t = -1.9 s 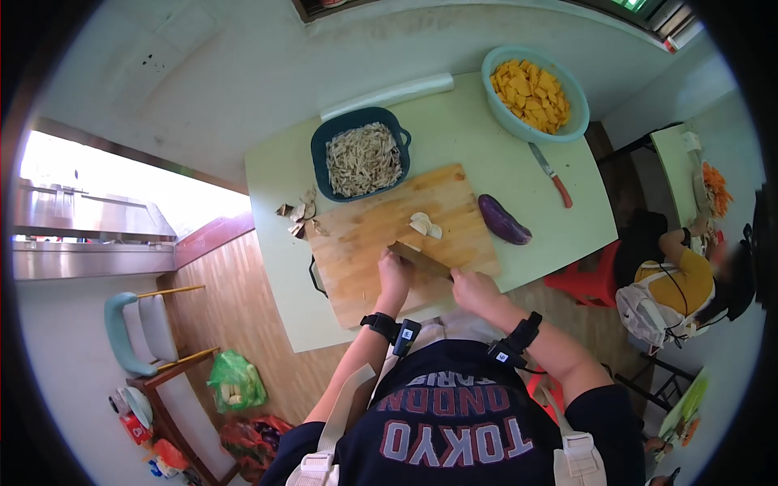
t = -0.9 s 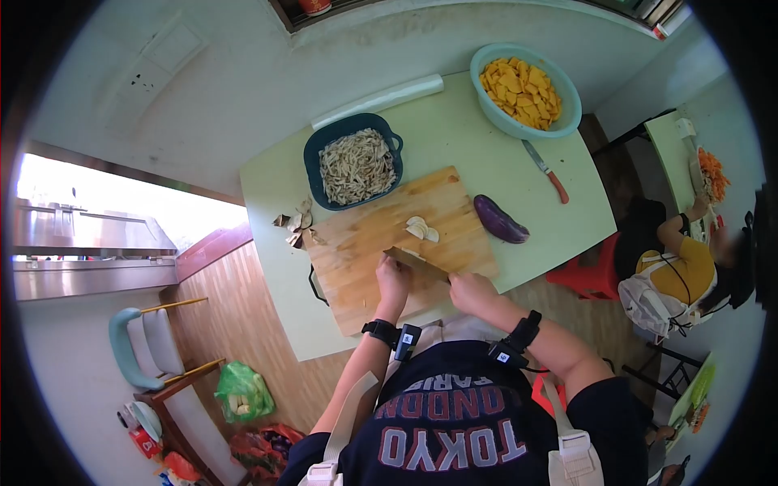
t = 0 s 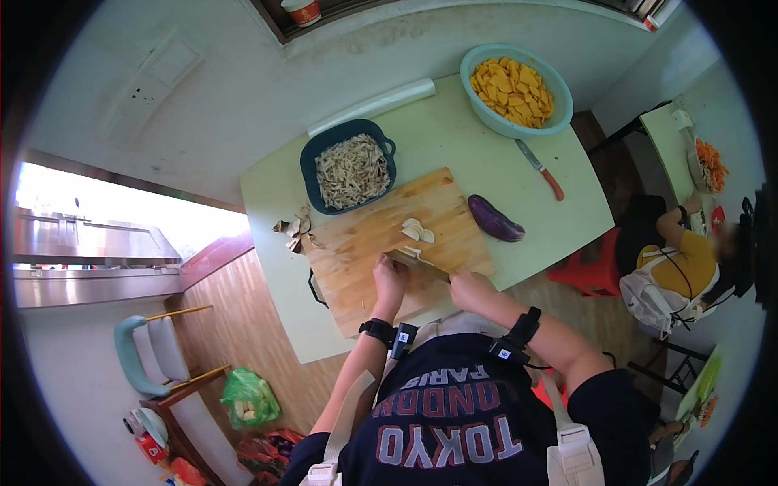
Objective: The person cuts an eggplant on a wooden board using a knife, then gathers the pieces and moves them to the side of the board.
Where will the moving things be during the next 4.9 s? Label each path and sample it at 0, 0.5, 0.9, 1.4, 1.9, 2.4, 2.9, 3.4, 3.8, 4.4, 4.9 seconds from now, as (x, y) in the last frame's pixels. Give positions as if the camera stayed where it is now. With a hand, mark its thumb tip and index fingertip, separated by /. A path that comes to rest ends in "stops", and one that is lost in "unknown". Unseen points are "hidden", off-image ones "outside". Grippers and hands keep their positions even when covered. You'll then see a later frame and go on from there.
large kitchen cleaver: (421, 265) (418, 255) (423, 267) (419, 255) (421, 264) (414, 245) (418, 263) (421, 262) (422, 256) (407, 257) (419, 265)
right hand: (456, 289)/(458, 289) (447, 278)/(450, 278) (458, 292)/(460, 290) (448, 279)/(451, 279) (457, 291)/(456, 289) (443, 274)/(443, 274) (451, 290)/(454, 289) (450, 286)/(452, 284) (453, 281)/(455, 281) (440, 284)/(441, 280) (452, 290)/(454, 291)

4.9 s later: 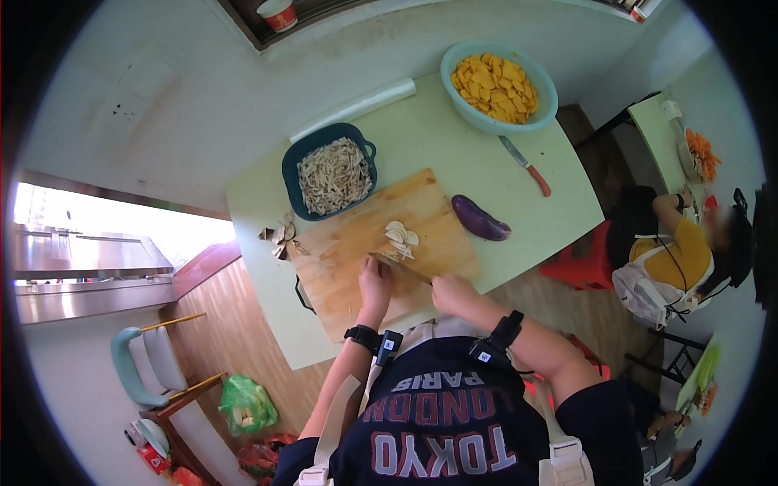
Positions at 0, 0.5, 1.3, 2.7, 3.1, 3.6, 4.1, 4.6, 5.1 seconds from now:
large kitchen cleaver: (404, 269) (396, 262) (398, 269) (397, 266) (380, 258) (409, 269) (407, 270) (404, 271) (403, 263)
right hand: (437, 293)/(440, 293) (425, 282)/(428, 280) (434, 294)/(435, 293) (431, 290)/(432, 290) (412, 277)/(414, 275) (442, 289)/(446, 290) (438, 293)/(442, 291) (436, 289)/(439, 288) (432, 282)/(437, 282)

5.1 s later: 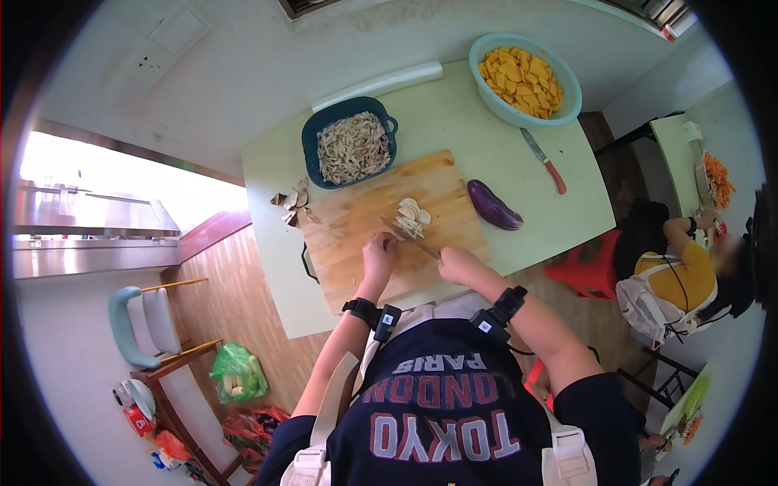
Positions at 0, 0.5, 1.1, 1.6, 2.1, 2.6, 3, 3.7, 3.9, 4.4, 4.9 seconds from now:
large kitchen cleaver: (413, 241) (413, 244) (409, 235) (433, 266) (433, 265) (433, 265) (433, 266) (439, 266) (438, 266) (434, 243) (420, 244)
stack of pale eggplant slices: (408, 209) (408, 209) (408, 209) (408, 209) (408, 209) (408, 209) (408, 209) (408, 209) (409, 209) (382, 214) (380, 244)
left hand: (392, 241)/(392, 238) (392, 240)/(393, 238) (397, 238)/(394, 236) (403, 212)/(411, 199) (407, 218)/(410, 207) (411, 220)/(414, 208) (378, 215)/(384, 208) (394, 216)/(399, 205) (410, 212)/(412, 201) (384, 218)/(382, 211) (382, 254)/(372, 241)
right hand: (440, 263)/(445, 263) (443, 270)/(447, 272) (435, 260)/(439, 262) (465, 284)/(467, 282) (466, 283)/(466, 284) (466, 285)/(466, 285) (465, 285)/(465, 284) (474, 279)/(476, 276) (471, 282)/(472, 276) (461, 263)/(467, 265) (444, 265)/(453, 267)

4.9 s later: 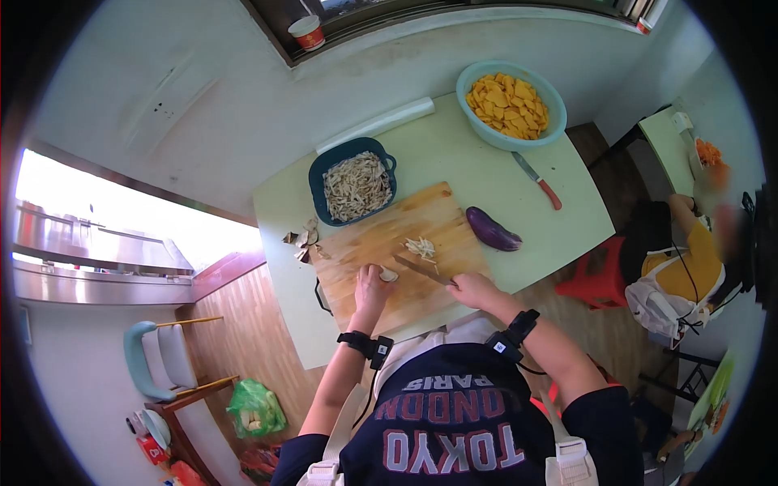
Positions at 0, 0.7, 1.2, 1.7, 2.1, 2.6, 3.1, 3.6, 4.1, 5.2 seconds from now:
large kitchen cleaver: (424, 271) (420, 265) (404, 270) (390, 263) (413, 265) (398, 272) (405, 256) (403, 274) (412, 266) (398, 258)
right hand: (448, 289)/(457, 290) (437, 283)/(447, 285) (436, 293)/(440, 290) (419, 281)/(422, 277) (437, 282)/(442, 283) (434, 294)/(433, 290) (430, 276)/(433, 275) (436, 296)/(437, 290) (438, 286)/(443, 285) (426, 282)/(429, 277)

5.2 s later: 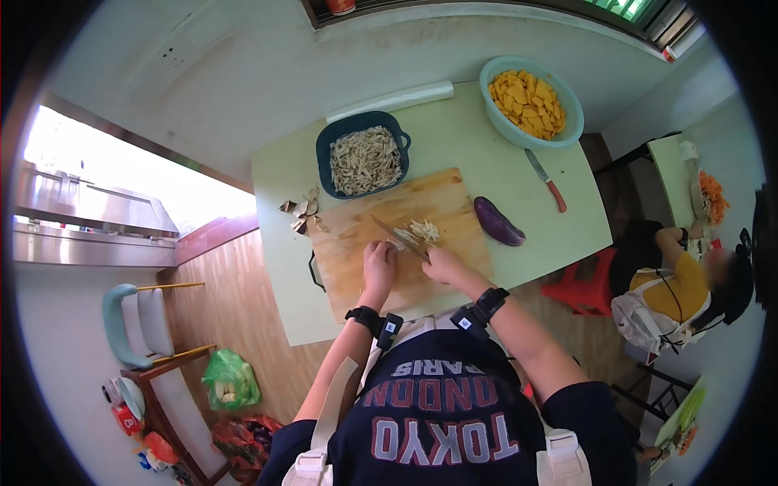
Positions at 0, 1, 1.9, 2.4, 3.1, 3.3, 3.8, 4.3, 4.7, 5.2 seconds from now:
large kitchen cleaver: (402, 239) (398, 252) (408, 255) (390, 247) (407, 257) (400, 251) (393, 245) (413, 256) (411, 255) (389, 243)
right hand: (428, 266)/(431, 262) (429, 276)/(434, 270) (439, 281)/(446, 278) (423, 272)/(428, 267) (435, 281)/(443, 277) (428, 276)/(435, 272) (419, 269)/(427, 265) (441, 280)/(447, 277) (439, 282)/(447, 276) (420, 266)/(424, 264)

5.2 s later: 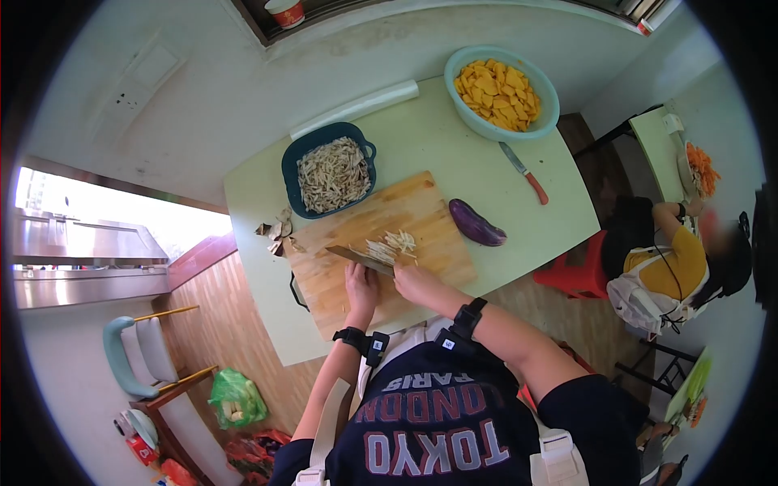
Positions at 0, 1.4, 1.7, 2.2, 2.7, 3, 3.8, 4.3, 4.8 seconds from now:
large kitchen cleaver: (363, 260) (412, 284) (408, 283) (397, 273) (394, 270) (380, 263) (393, 271) (390, 271) (370, 259)
single eggplant slice: hidden (371, 236) (350, 251) (362, 268) (367, 264) stops
left hand: (370, 269)/(370, 265) (369, 236)/(368, 234) (351, 255)/(349, 252) (365, 272)/(362, 268) stops
right hand: (397, 279)/(402, 277) (444, 306)/(449, 299) (437, 304)/(445, 297) (417, 295)/(426, 290) (419, 292)/(428, 287) (408, 285)/(416, 281) (418, 292)/(426, 286) (418, 292)/(426, 288) (397, 281)/(405, 275)

